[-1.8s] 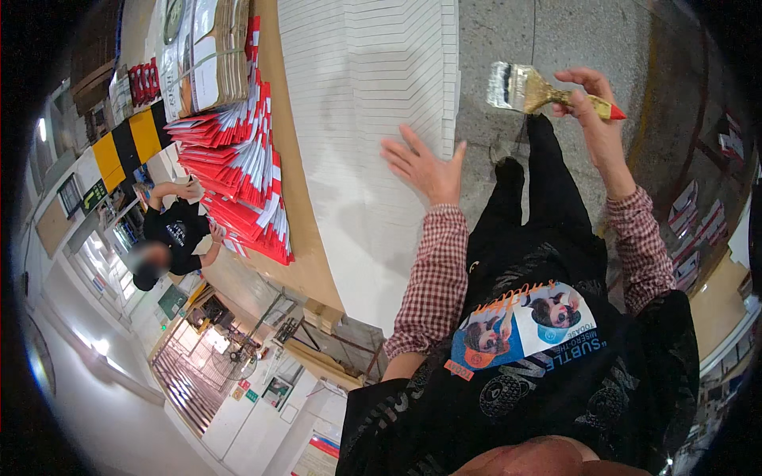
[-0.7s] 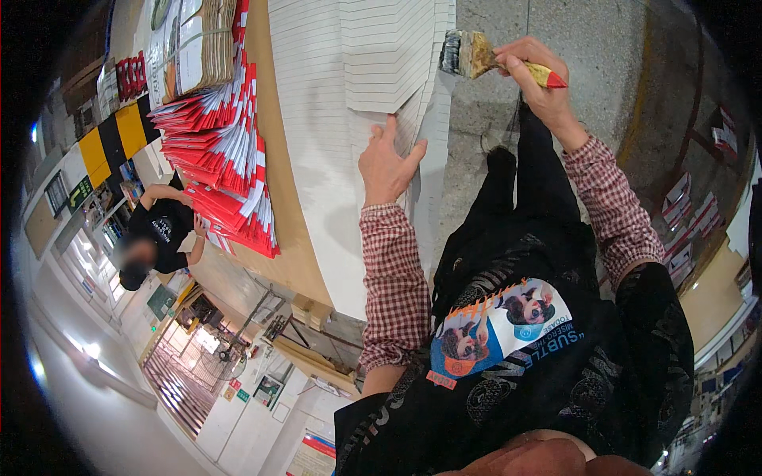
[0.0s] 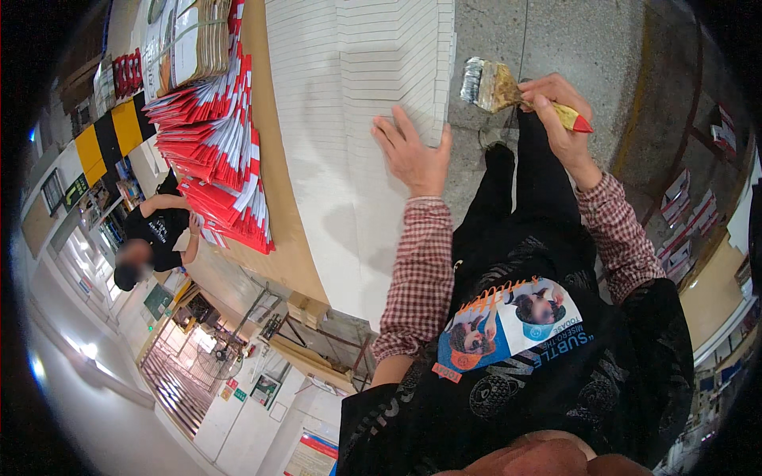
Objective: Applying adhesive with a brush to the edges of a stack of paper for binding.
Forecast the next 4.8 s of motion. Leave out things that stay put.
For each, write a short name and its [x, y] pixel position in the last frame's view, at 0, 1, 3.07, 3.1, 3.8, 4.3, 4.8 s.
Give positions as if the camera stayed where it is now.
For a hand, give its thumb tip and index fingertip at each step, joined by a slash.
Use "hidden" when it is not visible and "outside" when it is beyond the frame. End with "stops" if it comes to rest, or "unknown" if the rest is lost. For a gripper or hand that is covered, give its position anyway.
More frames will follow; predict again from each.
glue brush with a yellow, red-tipped handle: [517, 94] [484, 111] [483, 167] [481, 166] [479, 206] [479, 213] [470, 218]
left hand: [449, 131]/[397, 107] [429, 164]/[390, 135] [416, 221]/[381, 195] [414, 221]/[381, 195] [429, 212]/[393, 190] [419, 237]/[381, 214] [417, 240]/[387, 214]
right hand: [534, 99]/[528, 100] [500, 114]/[497, 114] [495, 174]/[492, 174] [493, 173]/[490, 173] [489, 212]/[486, 210] [490, 219]/[488, 217] [479, 228]/[479, 225]

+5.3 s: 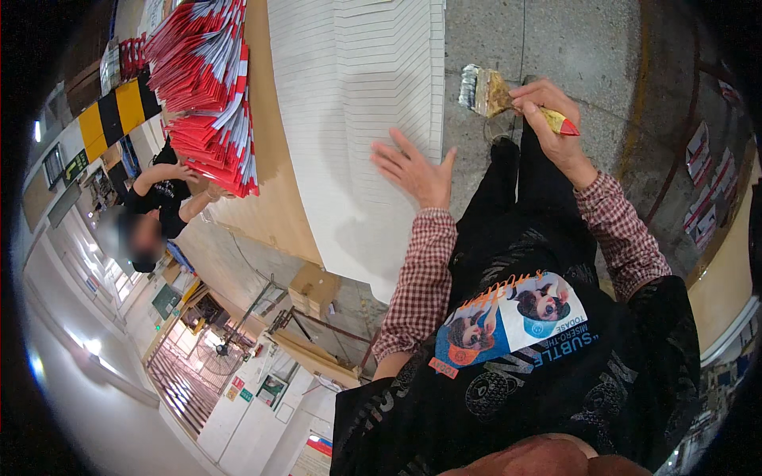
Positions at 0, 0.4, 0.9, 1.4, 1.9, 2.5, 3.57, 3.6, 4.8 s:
glue brush with a yellow, red-tipped handle: [510, 100] [489, 90] [478, 109] [523, 131] [671, 48] hidden hidden hidden hidden
left hand: [444, 146]/[390, 130] [424, 163]/[386, 135] [423, 164]/[387, 135] [439, 158]/[394, 133] [427, 154]/[377, 144] outside unknown
right hand: [526, 103]/[521, 104] [504, 94]/[500, 92] [490, 114]/[489, 114] [544, 131]/[537, 134] [699, 66]/[685, 58] unknown

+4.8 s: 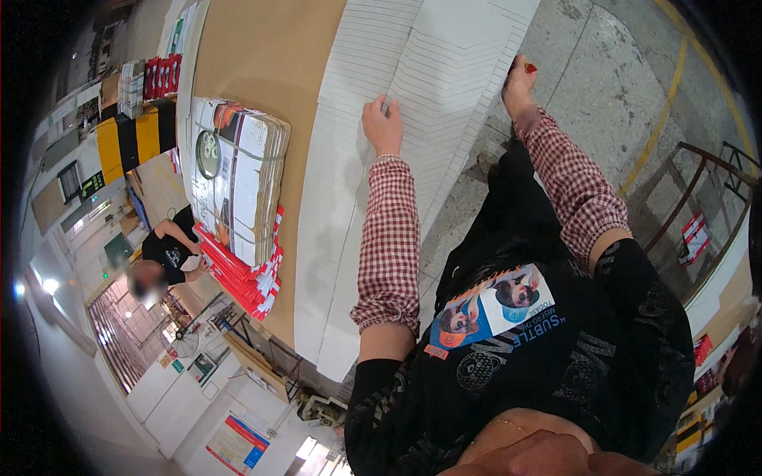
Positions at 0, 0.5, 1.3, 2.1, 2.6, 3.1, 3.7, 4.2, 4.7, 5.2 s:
glue brush with a yellow, red-tipped handle: [524, 68] [521, 68] [513, 67] [611, 90] [520, 93] [516, 93] outside hidden hidden hidden
left hand: [395, 101]/[384, 97] [394, 101]/[383, 100] [395, 100]/[384, 99] [383, 132]/[375, 126] [385, 112]/[385, 105] [389, 116]/[388, 104] [388, 127]/[376, 117] [407, 158]/[388, 150] [437, 196]/[422, 191] [435, 200]/[422, 196]
right hand: [522, 54]/[519, 58] [520, 54]/[516, 59] [513, 53]/[509, 56] [626, 86]/[620, 84] [525, 78]/[522, 81] [516, 82]/[515, 87] unknown

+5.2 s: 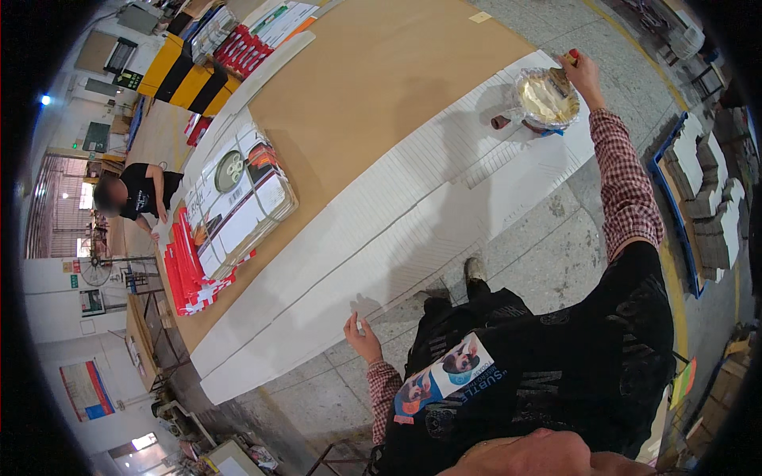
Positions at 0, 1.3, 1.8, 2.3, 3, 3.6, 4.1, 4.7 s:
glue brush with a yellow, red-tipped handle: [564, 74] [295, 249] [231, 326] [261, 407] [268, 414] [260, 423] [248, 418] [247, 412]
left hand: [364, 320]/[357, 312] [299, 414]/[287, 414] [258, 399]/[239, 383] [256, 395]/[242, 379] [247, 392]/[240, 376] [242, 398]/[229, 384] [234, 396]/[229, 381] [231, 397]/[229, 382]
right hand: [556, 54]/[568, 61] [304, 238]/[298, 245] [230, 323]/[230, 326] [267, 425]/[264, 419] [274, 419]/[273, 417] [265, 430]/[264, 427] [252, 421]/[251, 419] [250, 416]/[250, 414]

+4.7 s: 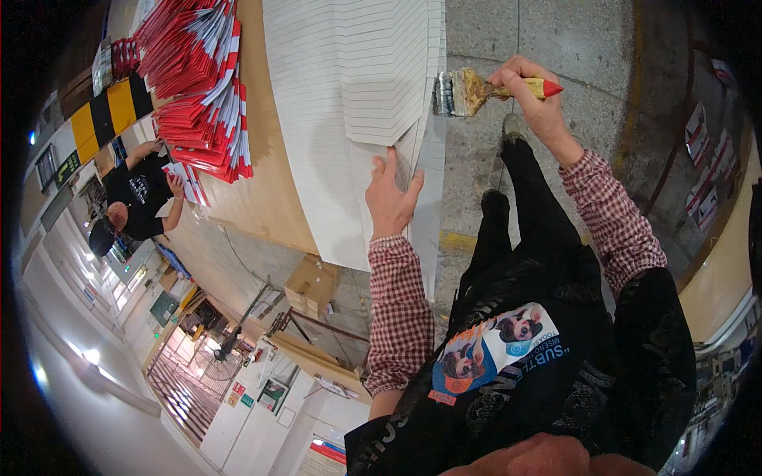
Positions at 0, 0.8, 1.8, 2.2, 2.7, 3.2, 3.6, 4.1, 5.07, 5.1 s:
glue brush with a yellow, red-tipped handle: [488, 89] [491, 99] [497, 67] [496, 93] [487, 103] [509, 133] [488, 116] [482, 141] [492, 168] [492, 169]
left hand: [422, 175]/[389, 149] [423, 175]/[391, 151] [424, 175]/[391, 149] [426, 173]/[391, 146] [427, 171]/[390, 145] [448, 167]/[393, 153] [427, 206]/[387, 183] [423, 208]/[391, 183] [439, 202]/[389, 193] [439, 204]/[389, 198]
right hand: [507, 75]/[500, 85] [505, 77]/[500, 89] [519, 50]/[509, 62] [517, 73]/[508, 83] [503, 85]/[499, 96] [526, 115]/[519, 126] [505, 101]/[500, 109] [496, 128]/[493, 134] [504, 153]/[500, 160] [504, 153]/[501, 161]

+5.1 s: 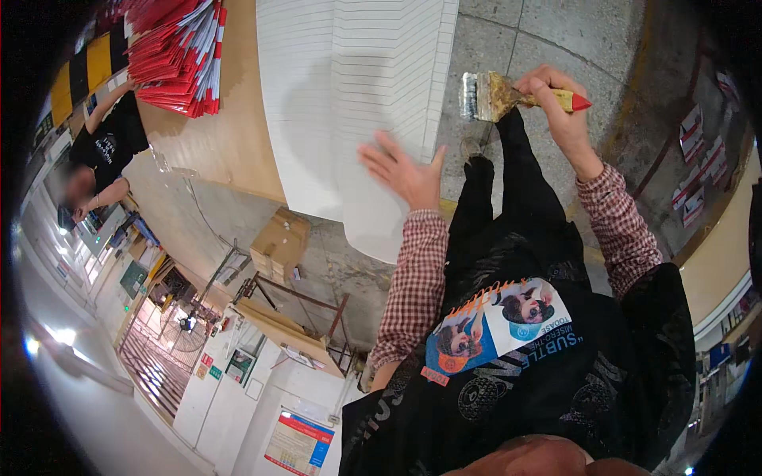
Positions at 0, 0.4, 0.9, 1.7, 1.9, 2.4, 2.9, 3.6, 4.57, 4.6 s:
glue brush with a yellow, red-tipped handle: [517, 98] [506, 85] [497, 88] [509, 97] [497, 75] [487, 125] [484, 129] [475, 177] [475, 158] [476, 164]
left hand: [435, 146]/[378, 133] [416, 174]/[376, 143] [416, 173]/[378, 142] [415, 189]/[373, 161] [409, 191]/[374, 161] [411, 191]/[377, 160] [413, 189]/[378, 158] [418, 176]/[373, 153] [406, 205]/[374, 177] [406, 205]/[375, 177]
right hand: [533, 81]/[527, 90] [522, 73]/[516, 81] [513, 78]/[508, 85] [531, 88]/[520, 92] [517, 65]/[508, 74] [503, 119]/[499, 122] [503, 118]/[494, 124] [491, 166]/[487, 169] [491, 143]/[486, 147] [489, 151]/[484, 154]

